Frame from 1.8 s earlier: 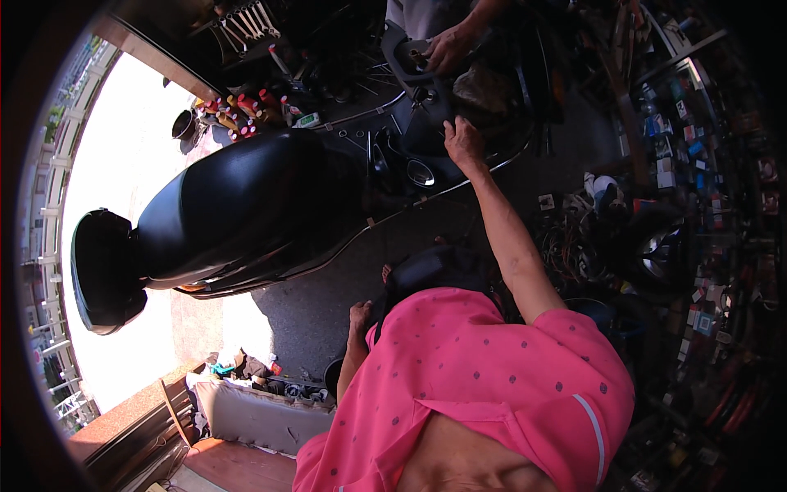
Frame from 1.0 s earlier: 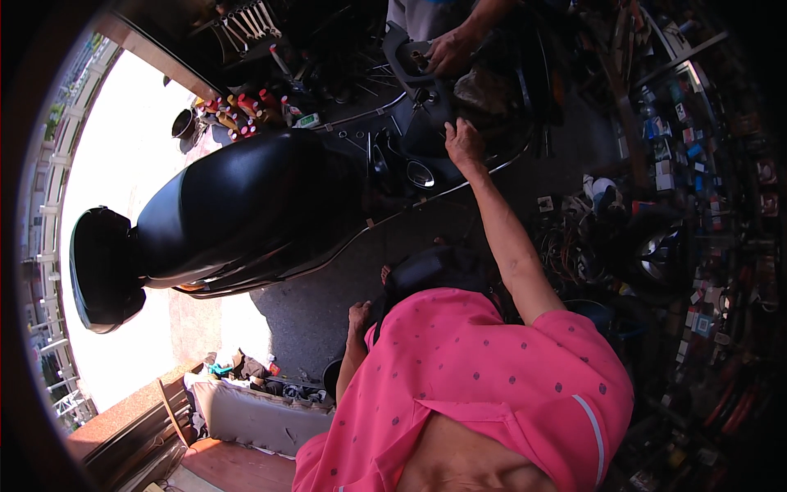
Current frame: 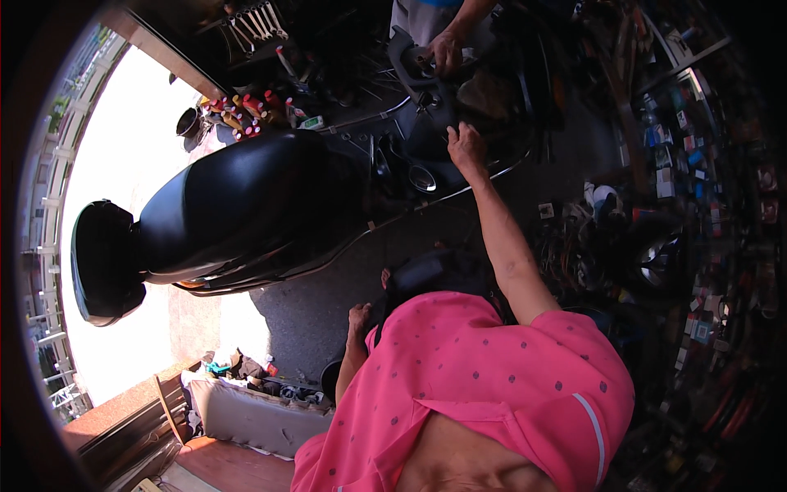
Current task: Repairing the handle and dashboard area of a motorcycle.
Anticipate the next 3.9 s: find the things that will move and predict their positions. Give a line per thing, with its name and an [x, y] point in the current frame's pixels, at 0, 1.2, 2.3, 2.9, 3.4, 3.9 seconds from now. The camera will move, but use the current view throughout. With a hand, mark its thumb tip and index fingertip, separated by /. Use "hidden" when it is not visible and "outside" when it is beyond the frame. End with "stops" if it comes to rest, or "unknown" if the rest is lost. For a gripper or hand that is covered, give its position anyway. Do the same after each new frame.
right hand: [451, 128]/[459, 131] [452, 127]/[461, 128] [451, 127]/[461, 128] [451, 125]/[461, 127] [452, 119]/[455, 115] [450, 119]/[459, 112]

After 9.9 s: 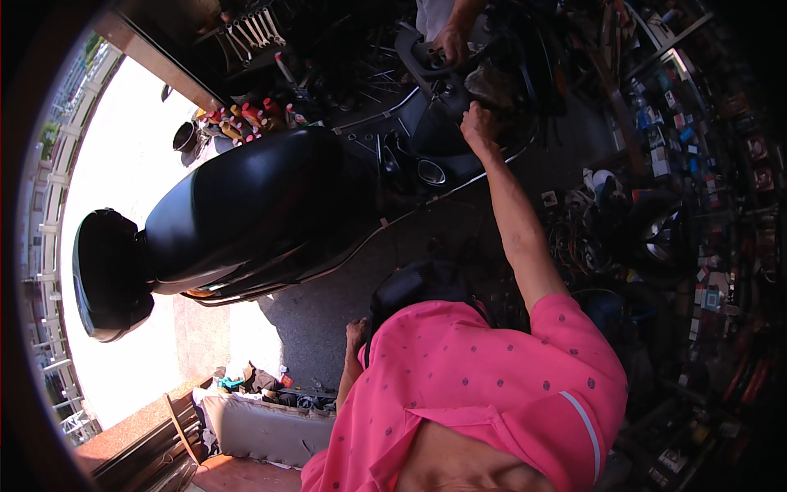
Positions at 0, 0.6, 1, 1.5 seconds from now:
left hand: [365, 317]/[363, 324] [365, 317]/[362, 322] [367, 314]/[362, 319] [374, 294]/[369, 299]

